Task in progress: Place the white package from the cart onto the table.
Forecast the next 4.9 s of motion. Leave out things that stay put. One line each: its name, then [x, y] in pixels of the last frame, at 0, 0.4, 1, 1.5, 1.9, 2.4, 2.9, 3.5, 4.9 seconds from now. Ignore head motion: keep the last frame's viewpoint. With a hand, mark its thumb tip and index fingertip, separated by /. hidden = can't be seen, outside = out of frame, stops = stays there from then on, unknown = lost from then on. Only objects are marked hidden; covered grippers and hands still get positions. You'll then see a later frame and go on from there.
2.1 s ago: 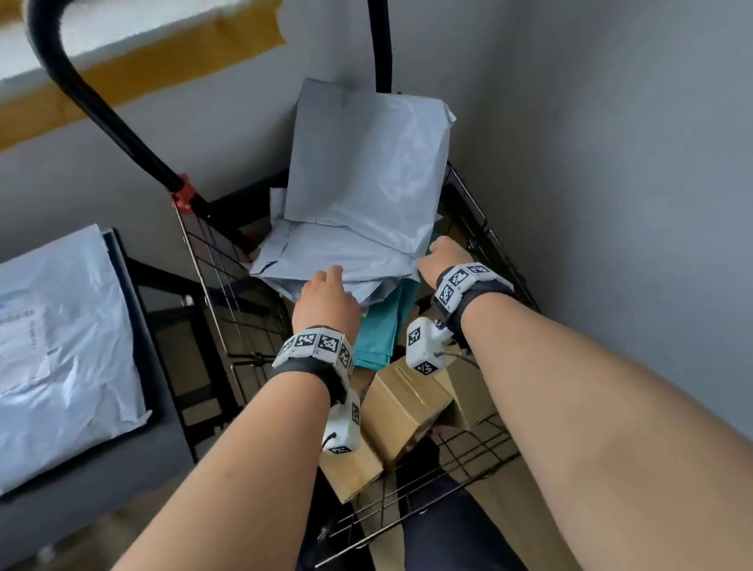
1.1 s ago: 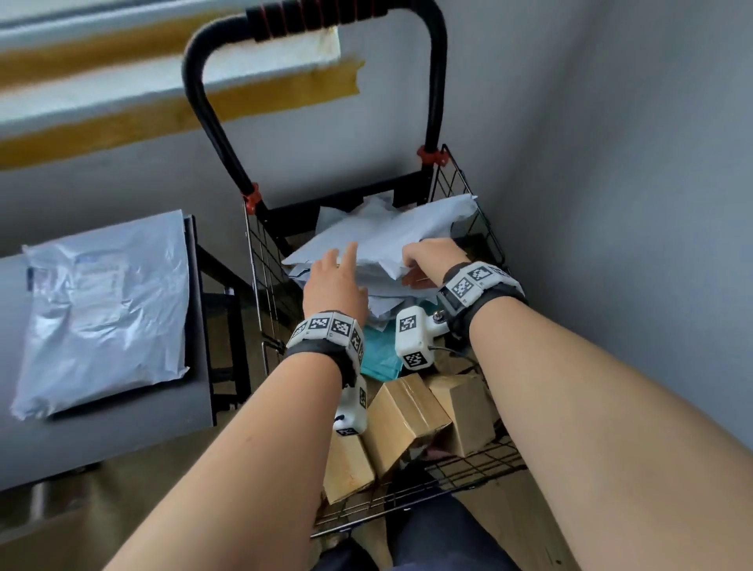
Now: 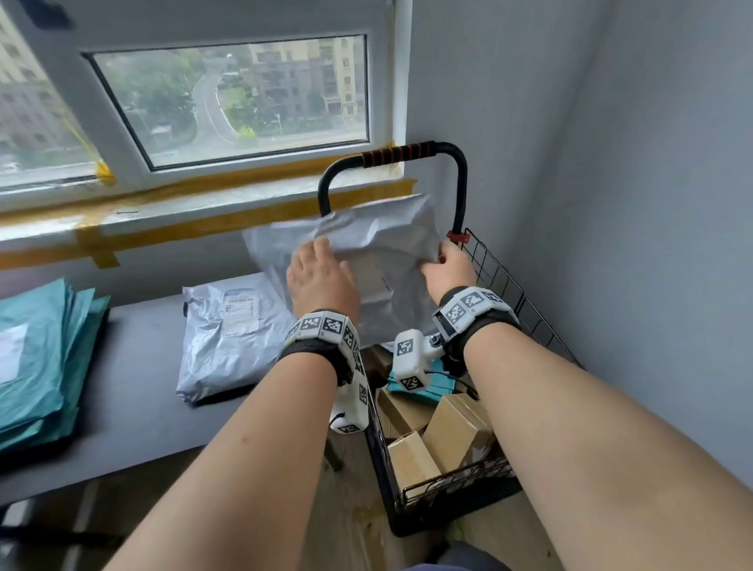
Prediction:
white plastic mailer package: [359, 261] [319, 251] [247, 305] [215, 312] [226, 316] [236, 318] [220, 315] [41, 290] outside
left hand: [342, 260]/[325, 238] [304, 302]/[294, 334] [206, 343]/[208, 340] [166, 324]/[171, 328] [188, 351]/[182, 335] [212, 353]/[183, 362] [192, 349]/[172, 350] outside outside
right hand: [429, 265]/[426, 264] [373, 290]/[372, 290] [321, 299]/[358, 302] [251, 314]/[274, 320] [263, 329]/[296, 322] [270, 338]/[301, 329] [258, 332]/[270, 331] [97, 309]/[105, 311] outside

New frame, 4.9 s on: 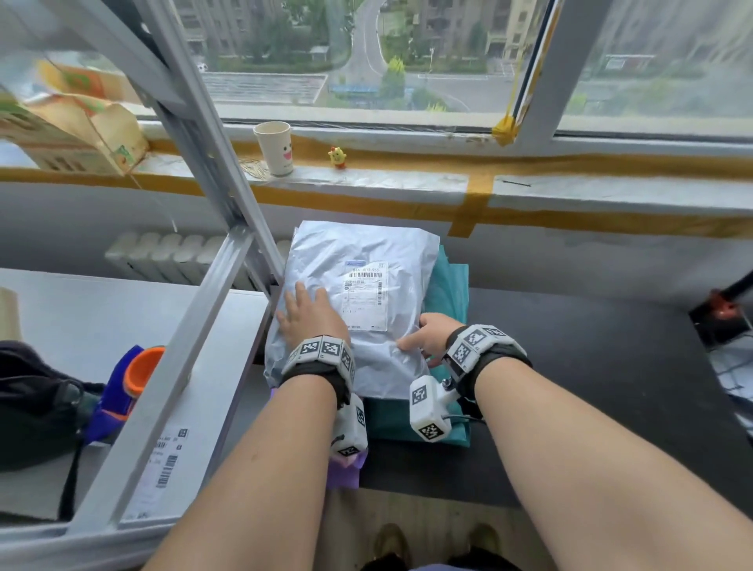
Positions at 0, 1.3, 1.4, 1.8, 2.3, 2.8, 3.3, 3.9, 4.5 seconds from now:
white plastic mailer package: [355, 304] [330, 295] stops
left hand: [322, 311]/[318, 286] [634, 359]/[634, 312] [735, 400]/[734, 354] outside outside outside outside outside outside
right hand: [396, 346]/[404, 338] [718, 416]/[718, 408] outside outside outside outside outside outside outside

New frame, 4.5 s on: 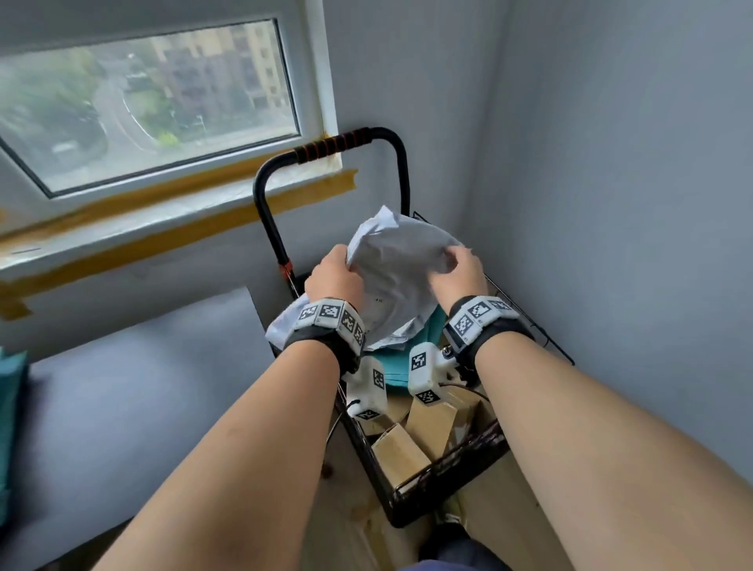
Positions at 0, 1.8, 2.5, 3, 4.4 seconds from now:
white plastic mailer package: [386, 280] [37, 363] outside outside outside
left hand: [342, 274]/[351, 267] outside outside outside outside
right hand: [431, 269]/[440, 247] [176, 412]/[196, 394] outside outside outside

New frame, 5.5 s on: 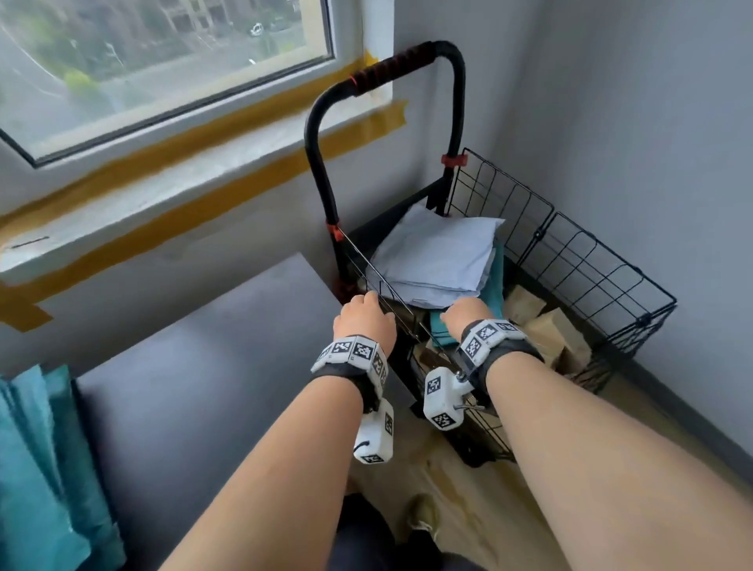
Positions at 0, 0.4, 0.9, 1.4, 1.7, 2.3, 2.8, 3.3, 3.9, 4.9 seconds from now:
white plastic mailer package: [438, 250] [438, 250] [438, 250] [438, 250] [450, 246] [475, 219] [452, 212] [387, 207] [302, 222] outside
left hand: [388, 308]/[376, 293] [424, 263]/[419, 254] [439, 266]/[441, 262] [431, 270]/[433, 264] [434, 258]/[434, 246] [447, 194]/[453, 201] [441, 137]/[451, 142] [361, 133]/[364, 115] [297, 260]/[275, 290] outside
right hand: [449, 316]/[453, 324] [480, 292]/[482, 297] [486, 284]/[488, 290] [472, 278]/[474, 281] [471, 252]/[472, 250] [521, 200]/[528, 178] [490, 179]/[490, 188] [410, 206]/[426, 206] [375, 259]/[366, 255] [4, 434]/[7, 439]

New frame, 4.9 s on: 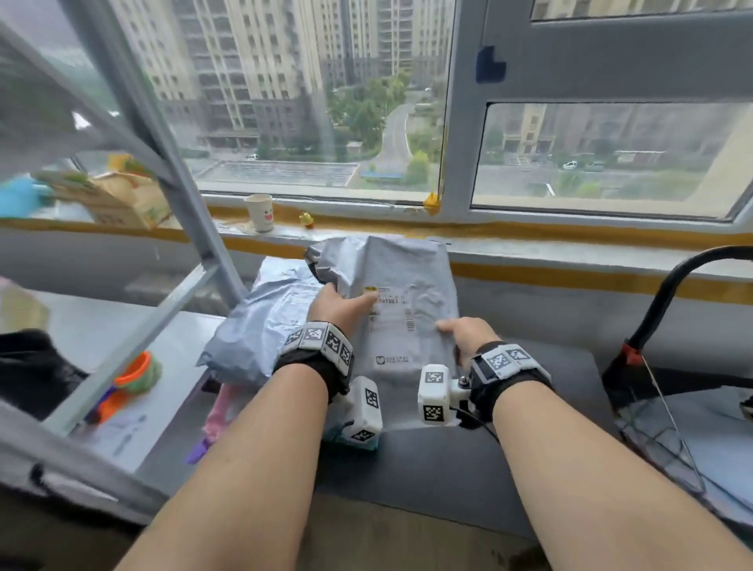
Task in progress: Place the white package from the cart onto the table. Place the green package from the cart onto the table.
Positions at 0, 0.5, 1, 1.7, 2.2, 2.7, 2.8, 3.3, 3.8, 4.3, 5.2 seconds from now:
white plastic mailer package: [391, 320] [299, 311] [303, 324] [297, 318] [283, 314] stops
white plastic mailer package: [694, 441] [694, 441] [694, 441] [694, 441] [694, 441] [694, 441] [694, 441] [694, 441] [694, 441] [694, 441] [723, 421]
left hand: [377, 293]/[355, 293] [240, 301]/[232, 278] [251, 337]/[260, 315] [256, 320]/[264, 296] [337, 316]/[345, 288] [493, 363]/[502, 338] [546, 383]/[553, 355] outside outside [739, 479]/[741, 471] outside
right hand: [433, 329]/[438, 332] [328, 309]/[324, 311] [318, 313]/[354, 312] [332, 305]/[345, 312] [399, 335]/[406, 344] [552, 395]/[557, 407] [612, 415]/[615, 430] outside outside outside outside

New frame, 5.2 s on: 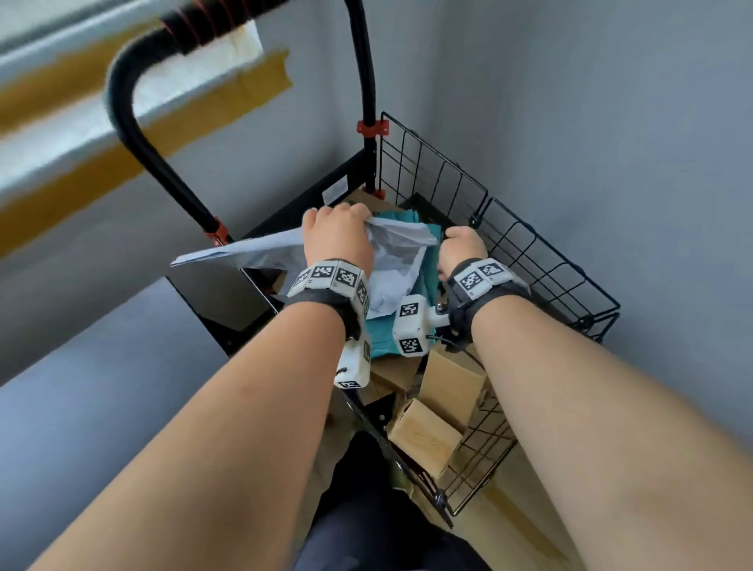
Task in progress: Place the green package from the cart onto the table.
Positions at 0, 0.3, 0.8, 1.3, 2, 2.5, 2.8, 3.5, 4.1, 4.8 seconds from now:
white plastic mailer package: [318, 250] [291, 235] [186, 234] outside outside outside outside outside outside hidden
left hand: [355, 228]/[368, 215] [317, 195]/[333, 177] [40, 355]/[14, 323] outside outside unknown
right hand: [444, 247]/[442, 238] [395, 239]/[398, 223] [276, 267]/[275, 270] [2, 457]/outside outside outside outside outside outside [278, 371]/[292, 366]

